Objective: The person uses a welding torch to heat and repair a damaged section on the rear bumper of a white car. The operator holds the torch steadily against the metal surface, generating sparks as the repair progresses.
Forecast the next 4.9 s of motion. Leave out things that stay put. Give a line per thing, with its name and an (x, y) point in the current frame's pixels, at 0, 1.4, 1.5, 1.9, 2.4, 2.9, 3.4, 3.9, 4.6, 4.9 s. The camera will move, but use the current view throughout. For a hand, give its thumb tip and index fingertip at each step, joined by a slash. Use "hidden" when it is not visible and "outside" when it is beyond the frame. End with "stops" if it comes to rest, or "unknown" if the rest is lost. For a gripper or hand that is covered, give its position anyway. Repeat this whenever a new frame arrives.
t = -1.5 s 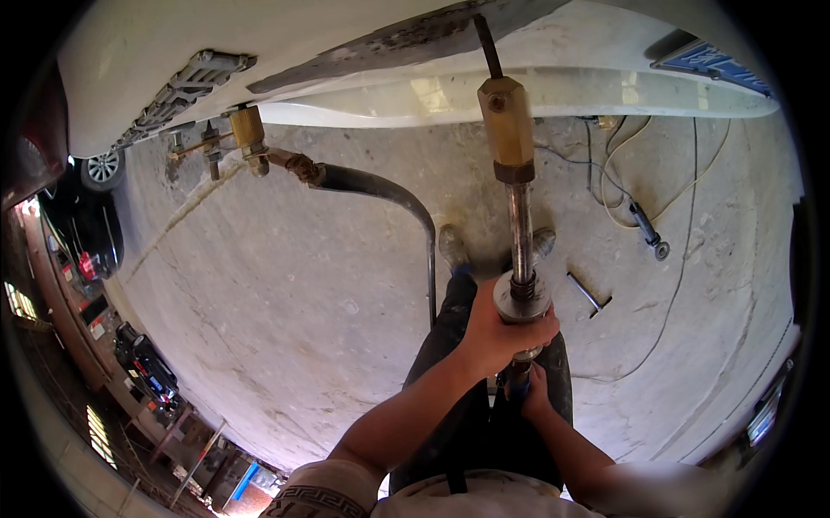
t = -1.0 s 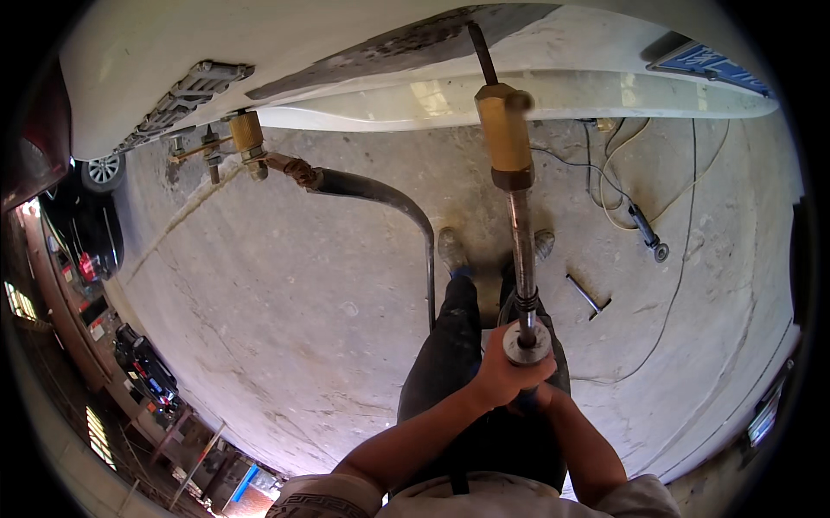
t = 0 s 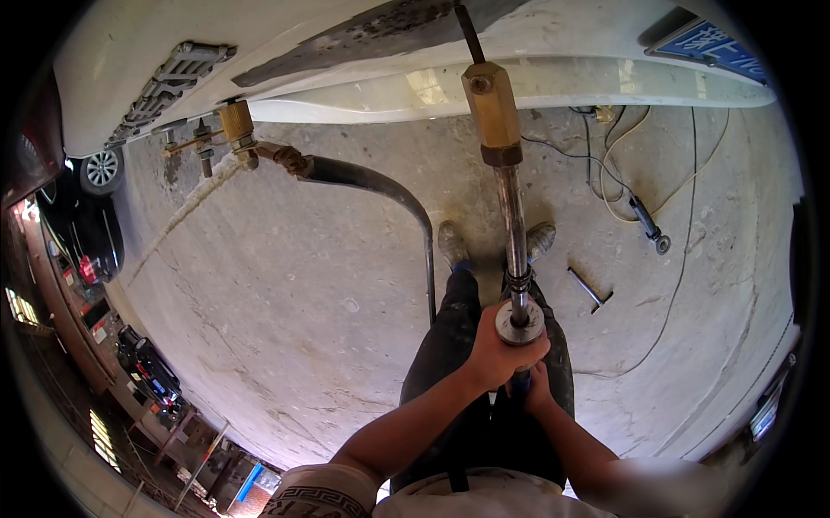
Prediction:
right hand: (526, 356)/(512, 360) (533, 353)/(517, 356) (529, 355)/(513, 358) (527, 353)/(510, 355) (530, 350)/(512, 359) (529, 351)/(510, 354) (535, 350)/(526, 345) (533, 349)/(518, 348) stops

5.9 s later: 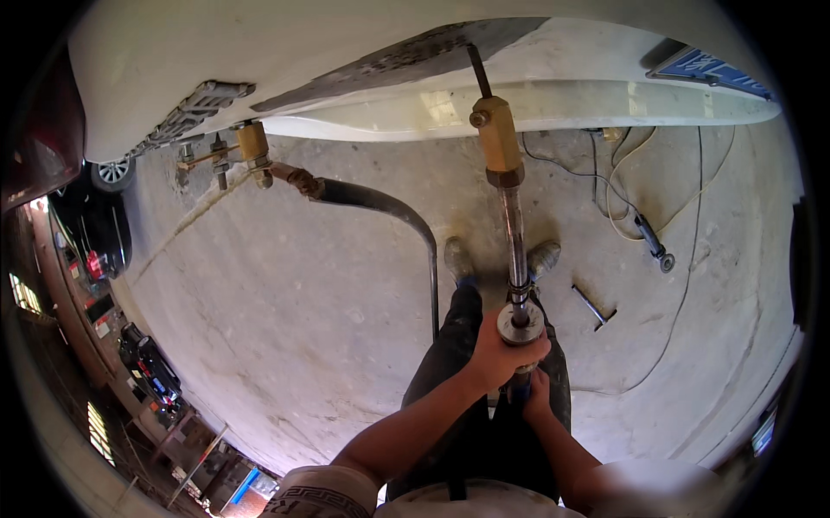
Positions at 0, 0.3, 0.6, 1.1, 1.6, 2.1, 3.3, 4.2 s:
slide-hammer welding tool with brass head: (514, 227) (518, 228) (536, 231) (532, 227) (526, 226) (526, 224) (536, 224) (528, 219)
right hand: (531, 364)/(514, 371) (521, 372)/(506, 387) (533, 369)/(518, 365) stops

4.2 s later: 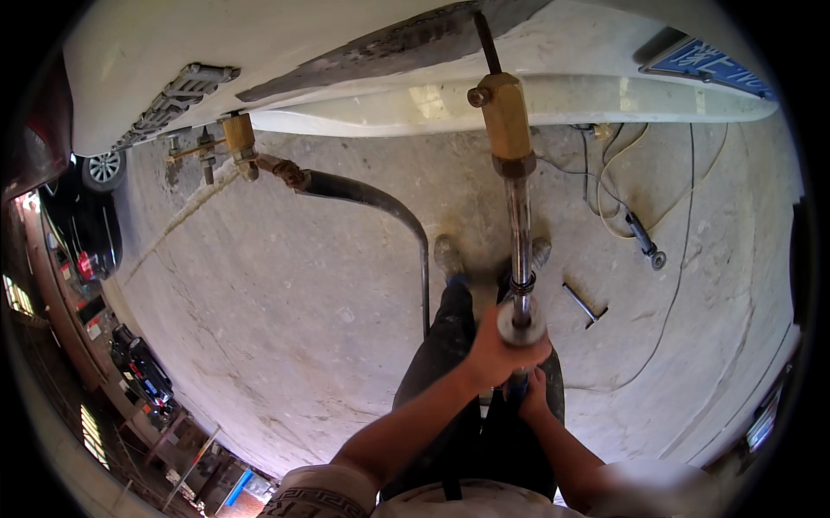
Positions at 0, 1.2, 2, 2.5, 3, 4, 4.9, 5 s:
slide-hammer welding tool with brass head: (519, 216) (527, 218) (521, 217) (513, 215) (519, 219) (526, 232) (513, 221) (514, 221)
left hand: (549, 347)/(541, 335) (547, 352)/(541, 337) (549, 345)/(539, 332) (543, 344)/(537, 331) (544, 353)/(535, 341) (539, 354)/(533, 342) (541, 333)/(532, 321) (542, 329)/(533, 317)

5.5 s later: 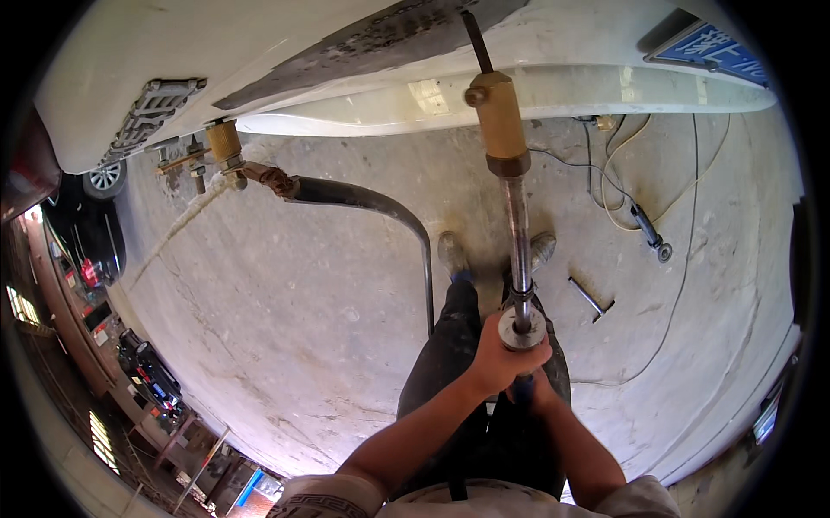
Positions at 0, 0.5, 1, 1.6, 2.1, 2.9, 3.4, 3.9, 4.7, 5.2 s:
slide-hammer welding tool with brass head: (516, 216) (526, 224) (513, 214) (509, 213) (513, 218) (530, 214) (526, 218) (531, 216) (534, 214) (548, 220)
left hand: (548, 351)/(540, 337) (544, 349)/(536, 338) (543, 342)/(534, 333) (544, 333)/(535, 320) (552, 354)/(543, 340) stops

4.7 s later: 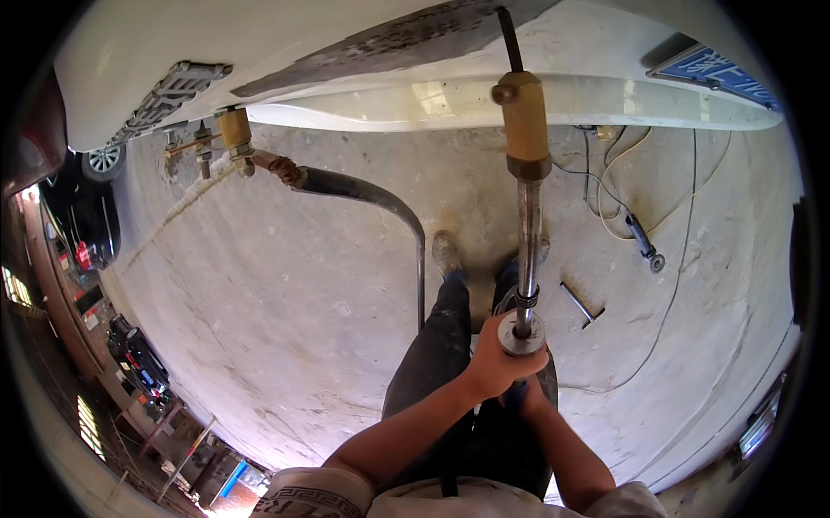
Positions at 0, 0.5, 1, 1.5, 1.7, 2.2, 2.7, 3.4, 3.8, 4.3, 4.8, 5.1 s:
slide-hammer welding tool with brass head: (529, 218) (542, 225) (519, 216) (520, 213) (518, 214) (512, 213) (530, 233) (518, 215) (517, 217) (504, 214) (506, 235) (498, 213)
left hand: (546, 357)/(540, 343) (542, 353)/(536, 340) (537, 344)/(530, 335) (539, 346)/(532, 334) (543, 333)/(535, 321) (538, 349)/(531, 333) (537, 357)/(530, 344) (534, 348)/(526, 336) (535, 348)/(527, 337) (534, 343)/(527, 328) (536, 349)/(527, 334) (537, 336)/(527, 323)

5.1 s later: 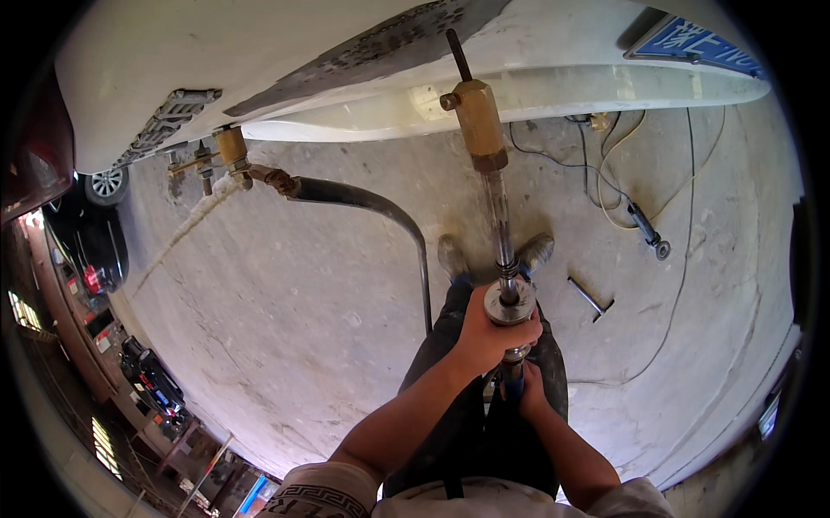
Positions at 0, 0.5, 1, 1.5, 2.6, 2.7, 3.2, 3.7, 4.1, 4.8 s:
slide-hammer welding tool with brass head: (498, 212) (504, 212) (501, 212) (498, 210) (527, 217) (523, 214) (514, 215) (515, 214) (510, 214) (528, 256)
left hand: (541, 330)/(531, 317) (542, 328)/(532, 313) (541, 327)/(531, 311) (540, 300)/(533, 287) (545, 349)/(538, 338) (544, 348)/(539, 336) (541, 348)/(536, 334) (542, 348)/(537, 333) (549, 330)/(538, 314) (550, 365)/(542, 346)

